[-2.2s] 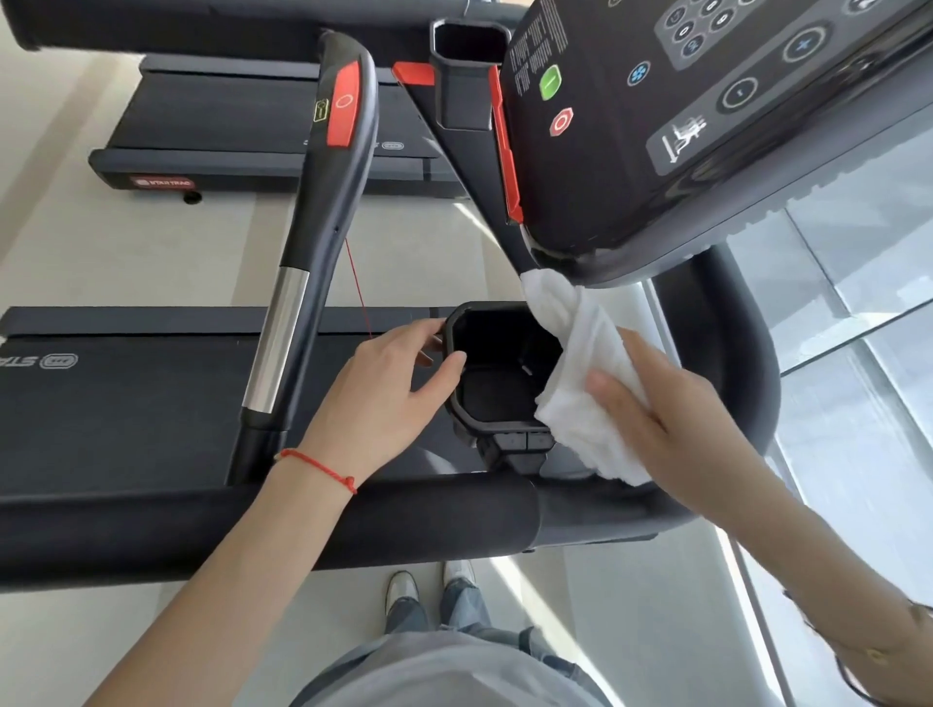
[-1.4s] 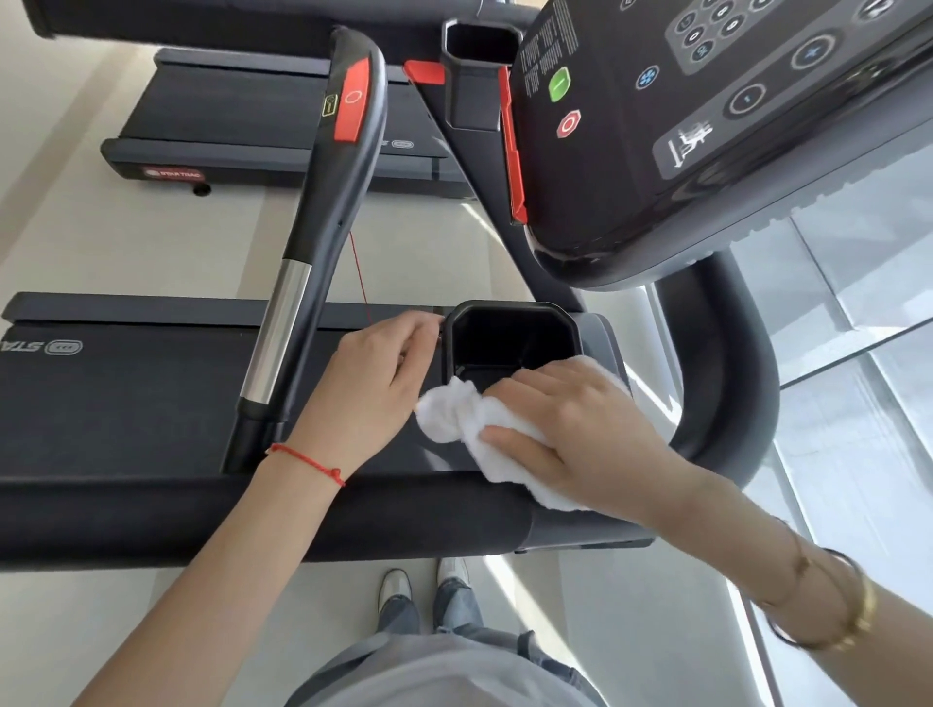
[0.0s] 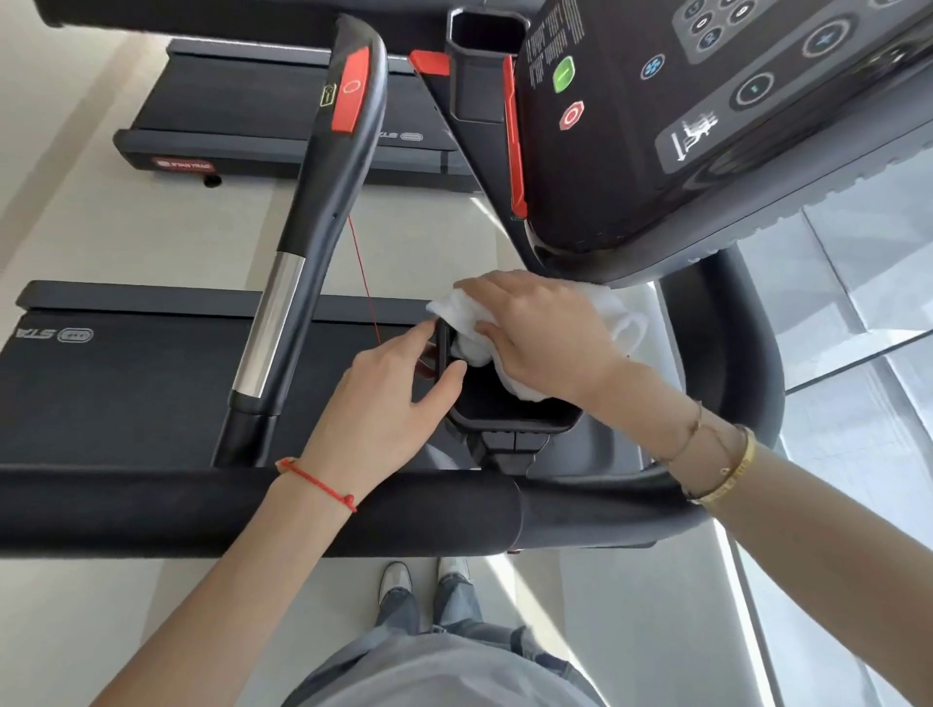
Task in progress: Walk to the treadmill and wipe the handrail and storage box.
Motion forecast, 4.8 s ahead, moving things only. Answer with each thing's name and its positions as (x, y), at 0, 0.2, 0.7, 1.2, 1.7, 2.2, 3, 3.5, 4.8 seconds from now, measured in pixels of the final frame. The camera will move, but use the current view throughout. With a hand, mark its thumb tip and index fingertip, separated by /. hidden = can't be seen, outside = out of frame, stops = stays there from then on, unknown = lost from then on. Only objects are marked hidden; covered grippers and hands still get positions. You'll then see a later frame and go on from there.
white cleaning cloth: (488, 332) (517, 344) (477, 332) (500, 330) (546, 363) (542, 361) (544, 353) (549, 369) (551, 408)
left hand: (459, 363)/(445, 320) (461, 360)/(449, 311) (457, 361)/(446, 343) (459, 358)/(450, 313) (458, 357)/(451, 315) (459, 358)/(455, 317) (461, 355)/(449, 307) (459, 356)/(455, 312) (429, 344)/(430, 305)
right hand: (478, 316)/(460, 272) (512, 338)/(499, 278) (476, 323)/(460, 288) (523, 328)/(506, 287) (534, 373)/(559, 337) (524, 380)/(554, 343) (544, 355)/(562, 328) (543, 375)/(568, 365) (550, 407)/(550, 368)

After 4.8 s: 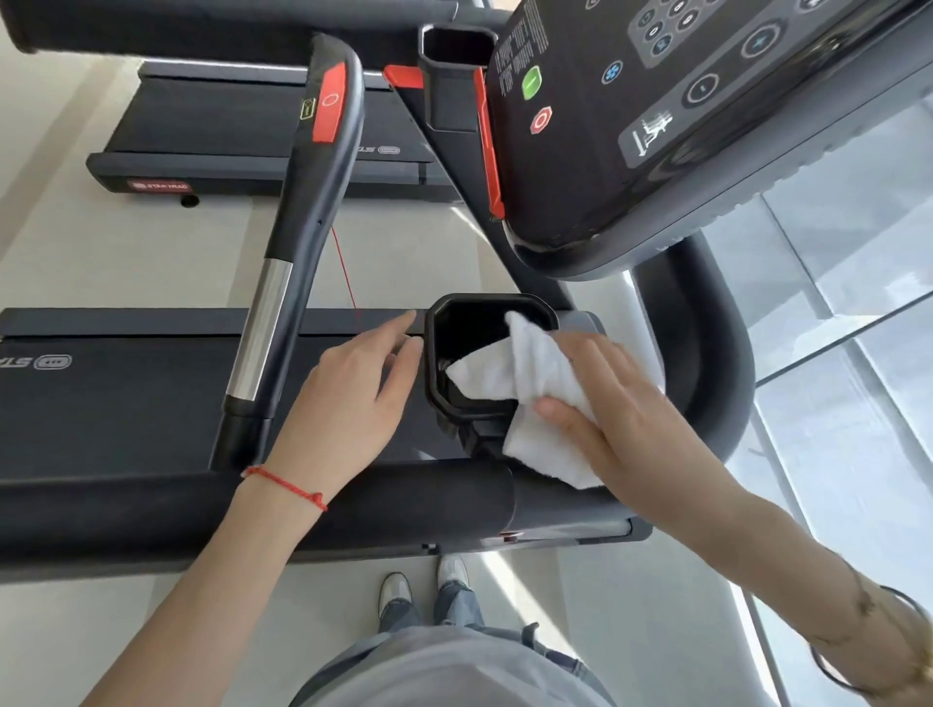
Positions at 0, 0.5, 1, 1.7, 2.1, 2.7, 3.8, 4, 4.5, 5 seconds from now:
white cleaning cloth: (535, 394) (497, 422) (498, 417) (537, 379) (523, 325) (459, 323) (551, 360) (507, 385) (518, 408) (557, 368)
left hand: (416, 340)/(416, 304) (409, 348)/(421, 322) (418, 352)/(430, 317) (442, 354)/(442, 313) (443, 354)/(438, 310) (439, 352)/(433, 332) (432, 345)/(435, 305) (411, 341)/(416, 305) (411, 346)/(421, 314) (433, 349)/(428, 308)
right hand: (534, 392)/(532, 356) (490, 439)/(519, 419) (494, 428)/(514, 414) (525, 376)/(552, 335) (515, 320)/(524, 276) (461, 318)/(428, 270) (542, 357)/(562, 325) (505, 382)/(514, 348) (516, 411)/(511, 390) (564, 364)/(569, 358)

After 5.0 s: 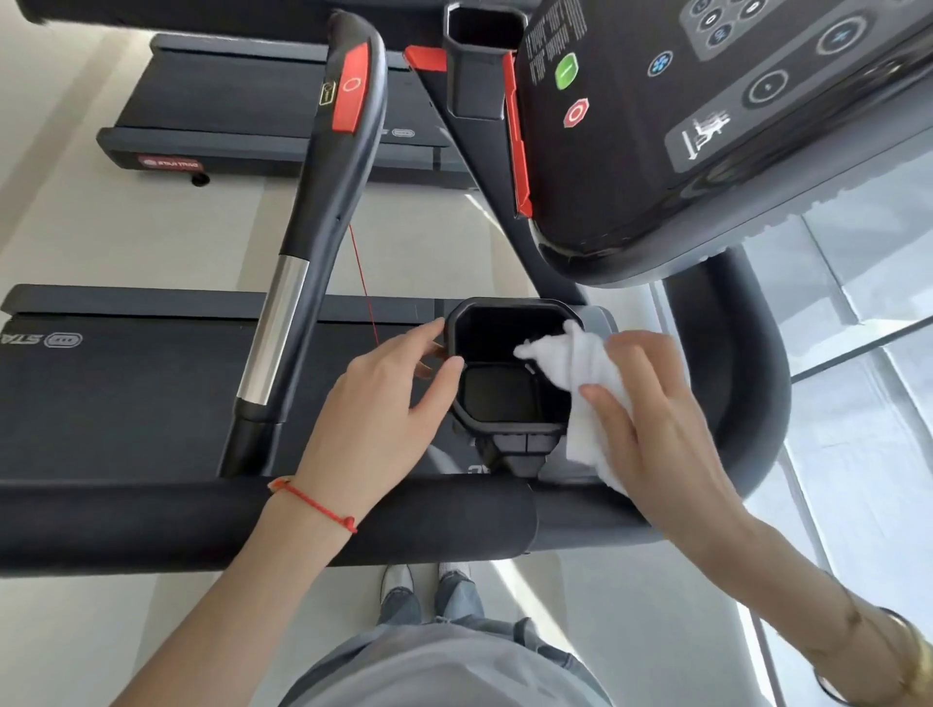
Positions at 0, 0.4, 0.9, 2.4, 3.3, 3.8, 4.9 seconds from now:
white cleaning cloth: (586, 383) (589, 372) (571, 343) (482, 337) (514, 335) (553, 362) (485, 441)
left hand: (456, 359)/(451, 313) (461, 358)/(456, 313) (461, 359)/(453, 314) (461, 355)/(461, 328) (464, 355)/(453, 308) (465, 357)/(458, 310) (419, 419)/(449, 366)
right hand: (594, 381)/(598, 373) (588, 385)/(580, 374) (554, 352)/(564, 280) (505, 323)/(470, 297) (526, 327)/(515, 289) (551, 366)/(577, 356) (480, 445)/(497, 421)

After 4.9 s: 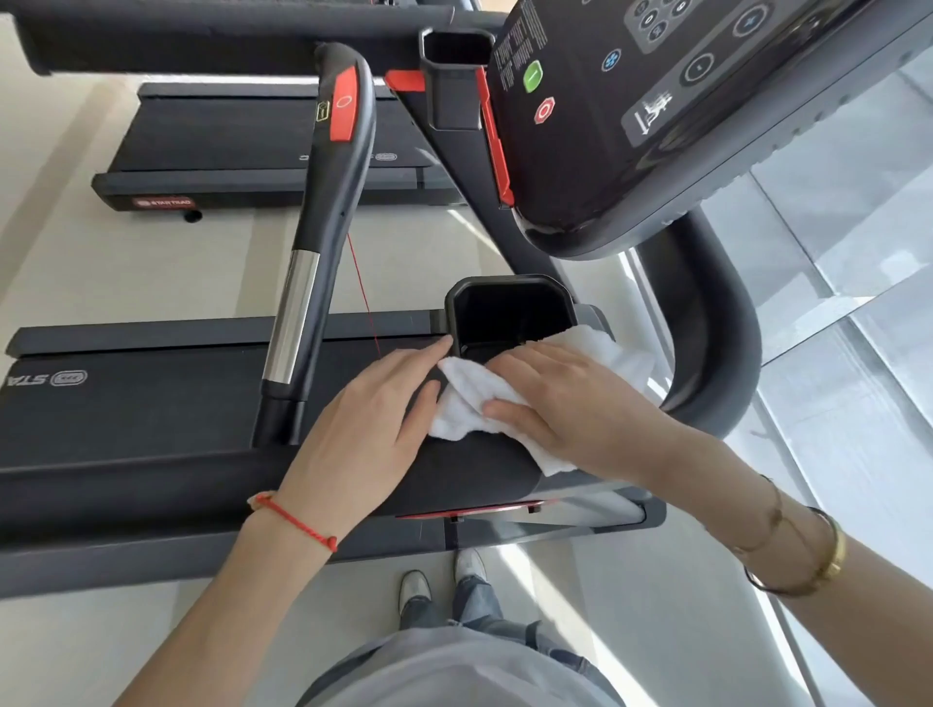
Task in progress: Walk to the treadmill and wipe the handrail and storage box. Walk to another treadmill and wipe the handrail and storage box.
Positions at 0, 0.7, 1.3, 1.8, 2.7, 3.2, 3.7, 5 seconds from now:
white cleaning cloth: (488, 399) (528, 424) (471, 481) (384, 481) outside outside outside outside
left hand: (428, 380)/(450, 334) (415, 433)/(437, 385) (351, 469)/(364, 440) (217, 481)/(234, 454) outside outside outside outside
right hand: (484, 400)/(498, 383) (522, 432)/(512, 376) (465, 494)/(467, 428) (364, 490)/(384, 432) outside outside outside outside

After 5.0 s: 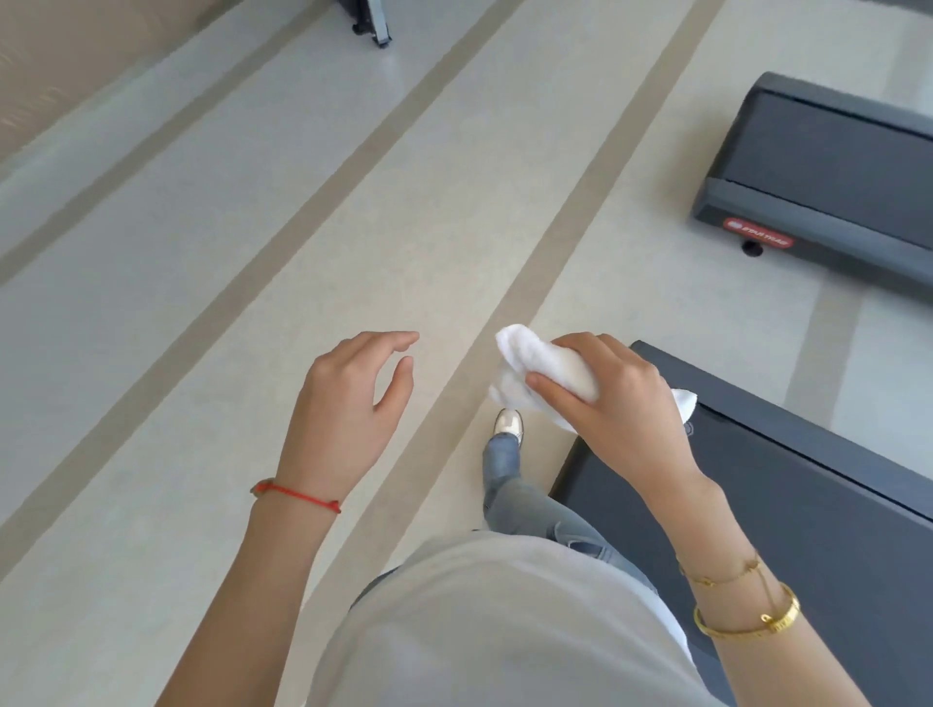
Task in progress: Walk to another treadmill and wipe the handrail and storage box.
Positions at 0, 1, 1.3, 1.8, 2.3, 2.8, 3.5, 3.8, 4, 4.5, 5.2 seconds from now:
white cleaning cloth: (551, 372) (849, 97) outside outside outside outside outside outside outside outside outside
left hand: (399, 363)/(410, 343) (768, 32)/(778, 35) outside outside outside outside outside outside outside outside outside
right hand: (537, 376)/(554, 359) (836, 86)/(852, 99) (932, 33)/outside outside outside outside outside outside outside outside outside

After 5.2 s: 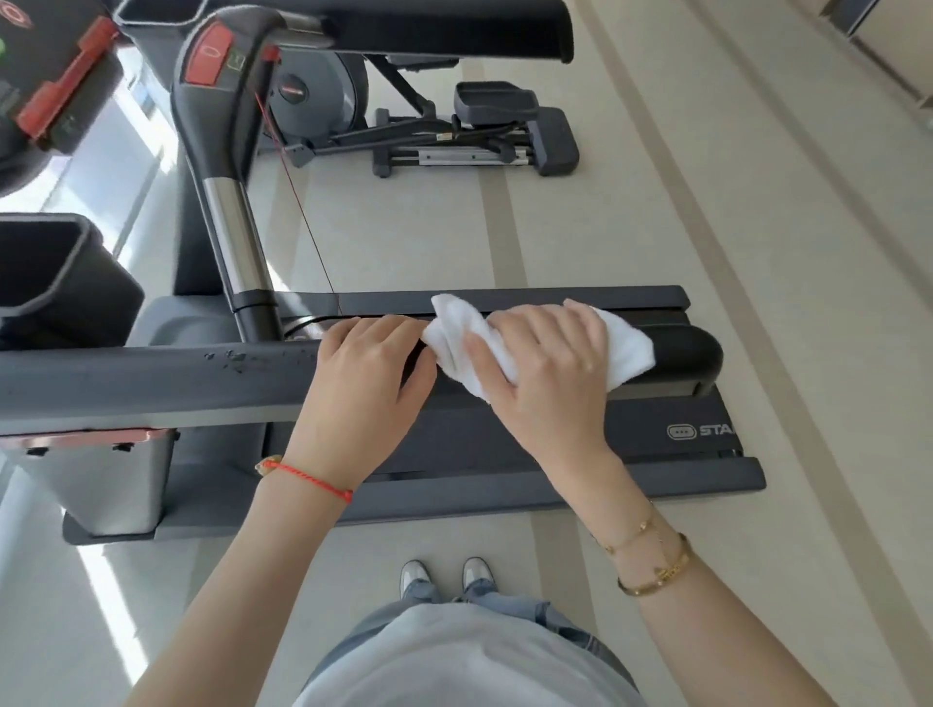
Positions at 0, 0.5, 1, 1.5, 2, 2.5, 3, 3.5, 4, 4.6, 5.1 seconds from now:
white cleaning cloth: (503, 347) (669, 330) (658, 347) (516, 341) (231, 355) (134, 360) (129, 354) (124, 372) (161, 379) (297, 360) (494, 355)
left hand: (420, 351)/(425, 356) (538, 350)/(532, 332) (544, 350)/(536, 335) (406, 347)/(412, 327) (95, 360)/(118, 338) (23, 377)/(59, 359) (16, 374)/(51, 359) (12, 373)/(46, 360) (11, 369)/(48, 351) (82, 367)/(109, 348) (343, 347)/(358, 337)
right hand: (484, 328)/(500, 337) (680, 316)/(674, 336) (662, 330)/(663, 338) (493, 317)/(529, 342) (191, 329)/(258, 332) (82, 336)/(153, 341) (85, 328)/(150, 345) (74, 361)/(145, 348) (129, 367)/(186, 342) (282, 311)/(317, 351) (494, 326)/(505, 336)

